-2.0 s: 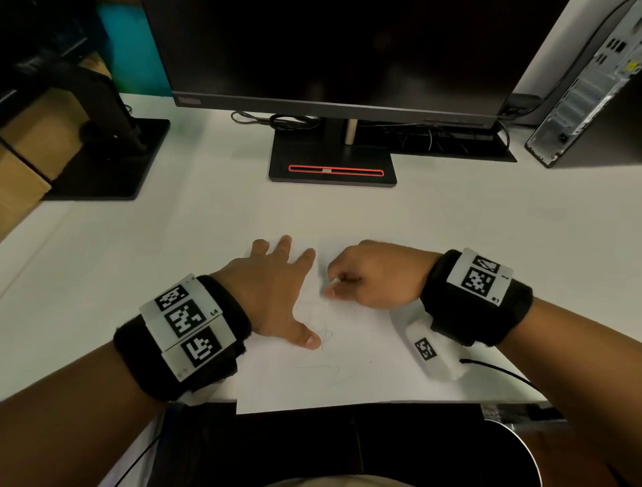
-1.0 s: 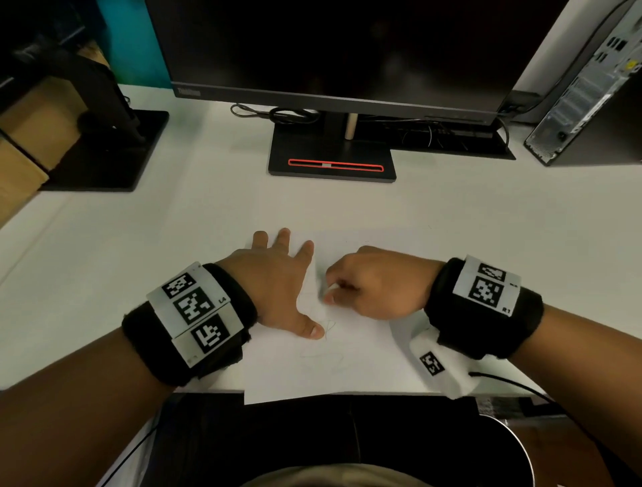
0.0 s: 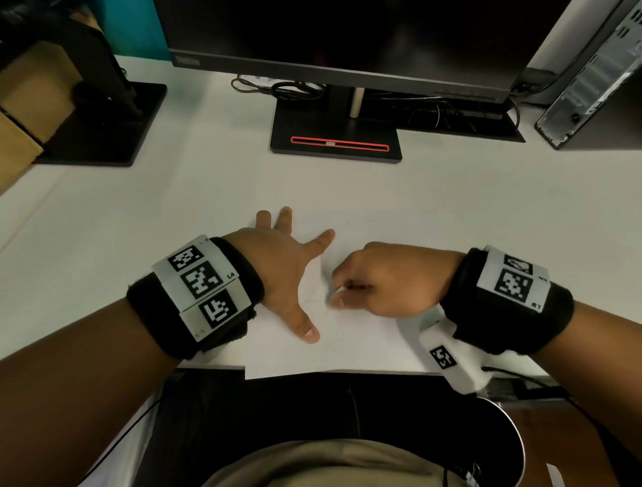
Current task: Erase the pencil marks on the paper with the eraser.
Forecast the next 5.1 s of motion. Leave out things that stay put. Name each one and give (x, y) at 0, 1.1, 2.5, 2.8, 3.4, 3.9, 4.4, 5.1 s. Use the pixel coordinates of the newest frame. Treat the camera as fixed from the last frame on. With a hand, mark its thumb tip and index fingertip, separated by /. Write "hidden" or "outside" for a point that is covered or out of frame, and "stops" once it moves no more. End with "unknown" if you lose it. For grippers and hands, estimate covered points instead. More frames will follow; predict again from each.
small white eraser: (336, 292) (326, 277) (344, 317) (352, 321) (367, 332) (370, 308) (349, 324) (381, 287)
white sheet of paper with pencil marks: (342, 291) (342, 291) (342, 291) (342, 291) (342, 291) (359, 283) stops
left hand: (313, 340)/(332, 229) (314, 340)/(331, 229) (316, 340)/(331, 228) (314, 343)/(331, 229) (321, 339)/(331, 226) (328, 328)/(326, 220) stops
right hand: (328, 294)/(352, 305) (321, 280)/(333, 300) (336, 316)/(365, 328) (342, 325)/(370, 335) (359, 330)/(392, 339) (359, 307)/(393, 323) (342, 321)/(374, 335) (374, 290)/(407, 305)

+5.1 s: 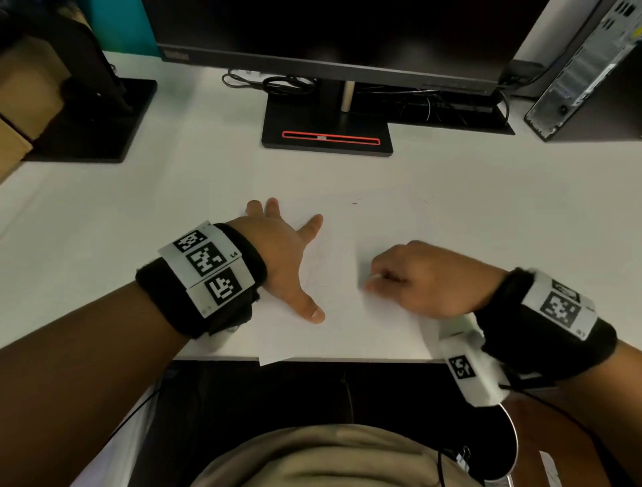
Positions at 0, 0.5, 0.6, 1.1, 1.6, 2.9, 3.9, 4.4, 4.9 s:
small white eraser: (372, 278) (357, 277) (415, 221) (408, 215) (400, 207) (427, 228) (455, 166) (441, 164) (420, 176)
left hand: (322, 319)/(318, 212) (290, 329)/(321, 211) (289, 328)/(320, 212) (292, 337)/(307, 209) (296, 336)/(300, 211) (294, 339)/(296, 216) stops
right hand: (365, 281)/(397, 294) (353, 272)/(353, 283) (413, 222)/(413, 230) (405, 219)/(406, 222) (402, 206)/(399, 218) (427, 225)/(427, 241) (451, 167)/(445, 176) (438, 164)/(430, 172) (417, 176)/(411, 187)

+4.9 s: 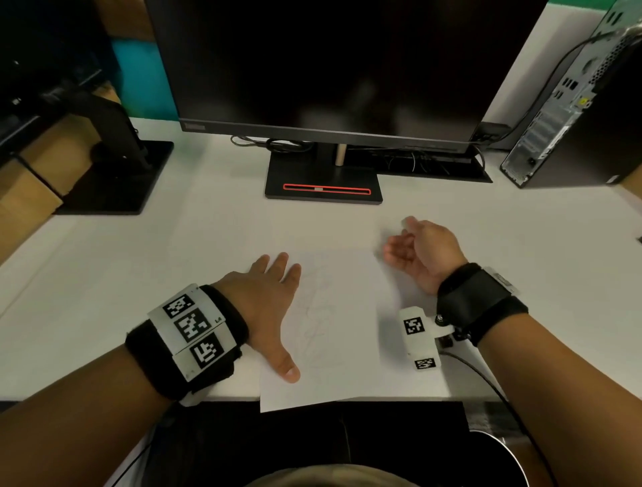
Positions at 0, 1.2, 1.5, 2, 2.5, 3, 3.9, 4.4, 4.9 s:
small white eraser: (406, 223) (338, 259) (336, 254) (326, 260) (317, 266) (309, 269) (304, 271) (297, 276) (294, 267)
left hand: (291, 382)/(296, 264) (292, 381)/(296, 264) (292, 381)/(297, 264) (293, 382)/(296, 264) (294, 381)/(296, 264) (292, 381)/(296, 264) (293, 353)/(277, 264) (293, 351)/(278, 260) (293, 351)/(277, 258)
right hand: (403, 223)/(398, 233) (337, 260)/(356, 281) (332, 255)/(351, 276) (323, 258)/(345, 277) (315, 263)/(341, 280) (308, 263)/(333, 281) (299, 267)/(327, 284) (294, 273)/(323, 287) (289, 268)/(318, 281)

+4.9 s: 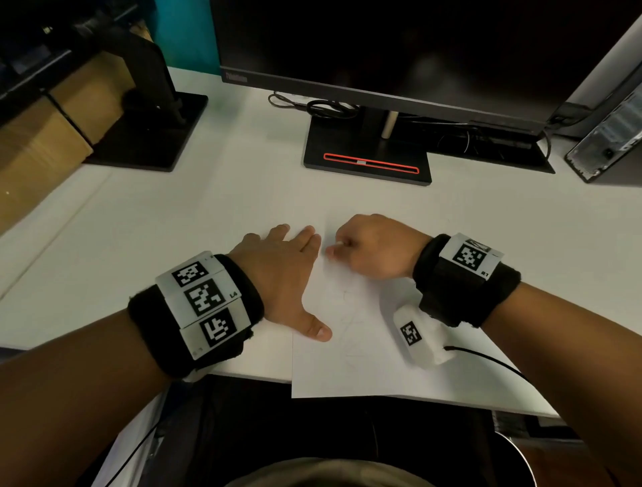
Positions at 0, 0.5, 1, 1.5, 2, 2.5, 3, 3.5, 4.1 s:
small white eraser: (334, 245) (327, 244) (342, 241) (354, 249) (354, 266) (363, 267) (370, 265) (375, 264) (366, 289)
right hand: (327, 246)/(358, 264) (321, 246)/(347, 266) (335, 241)/(366, 261) (346, 251)/(378, 269) (350, 262)/(382, 278) (359, 263)/(392, 280) (367, 263)/(399, 279) (367, 265)/(400, 281) (363, 286)/(397, 298)

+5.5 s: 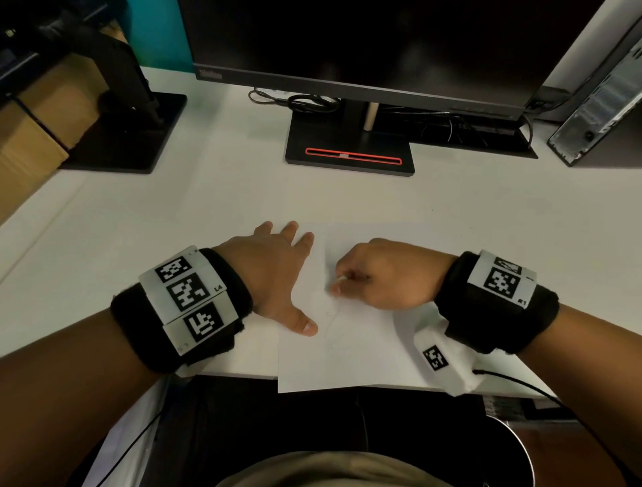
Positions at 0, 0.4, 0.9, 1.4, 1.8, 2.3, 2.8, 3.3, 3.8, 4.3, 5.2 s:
small white eraser: (337, 282) (337, 262) (319, 281) (324, 260) (310, 273) (332, 257) (328, 288) (336, 287) (351, 279) (361, 283) (357, 298)
left hand: (311, 333)/(308, 233) (312, 332)/(308, 233) (312, 332)/(310, 233) (313, 331)/(309, 232) (312, 331)/(310, 233) (312, 331)/(308, 232) (312, 333)/(323, 238) (312, 338)/(324, 239) (314, 337)/(324, 239) (317, 332)/(339, 246) (310, 369)/(336, 253)
right hand: (331, 282)/(364, 292) (328, 262)/(360, 275) (314, 284)/(340, 294) (314, 263)/(345, 275) (304, 275)/(322, 290) (320, 259)/(354, 272) (321, 290)/(354, 297) (328, 291)/(361, 297) (340, 284)/(374, 293) (354, 290)/(389, 297) (348, 303)/(376, 310)

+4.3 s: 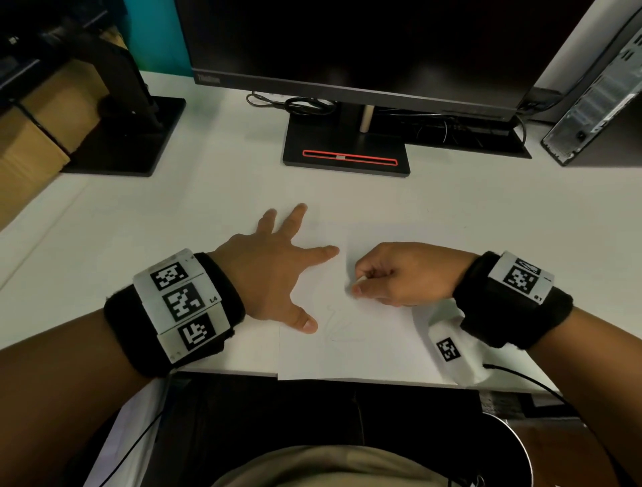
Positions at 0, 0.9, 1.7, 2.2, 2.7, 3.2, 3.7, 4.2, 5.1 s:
small white eraser: (357, 282) (353, 297) (339, 287) (333, 320) (338, 299) (344, 327) (339, 331) (354, 312) (370, 316)
left hand: (314, 330)/(336, 246) (307, 366)/(333, 253) stops
right hand: (350, 288)/(385, 295) (345, 302)/(372, 308) (330, 293)/(357, 301) (325, 324)/(353, 328) (329, 305)/(354, 312) (332, 329)/(358, 333) (331, 335)/(358, 340) (344, 318)/(370, 325) (361, 321)/(387, 330)

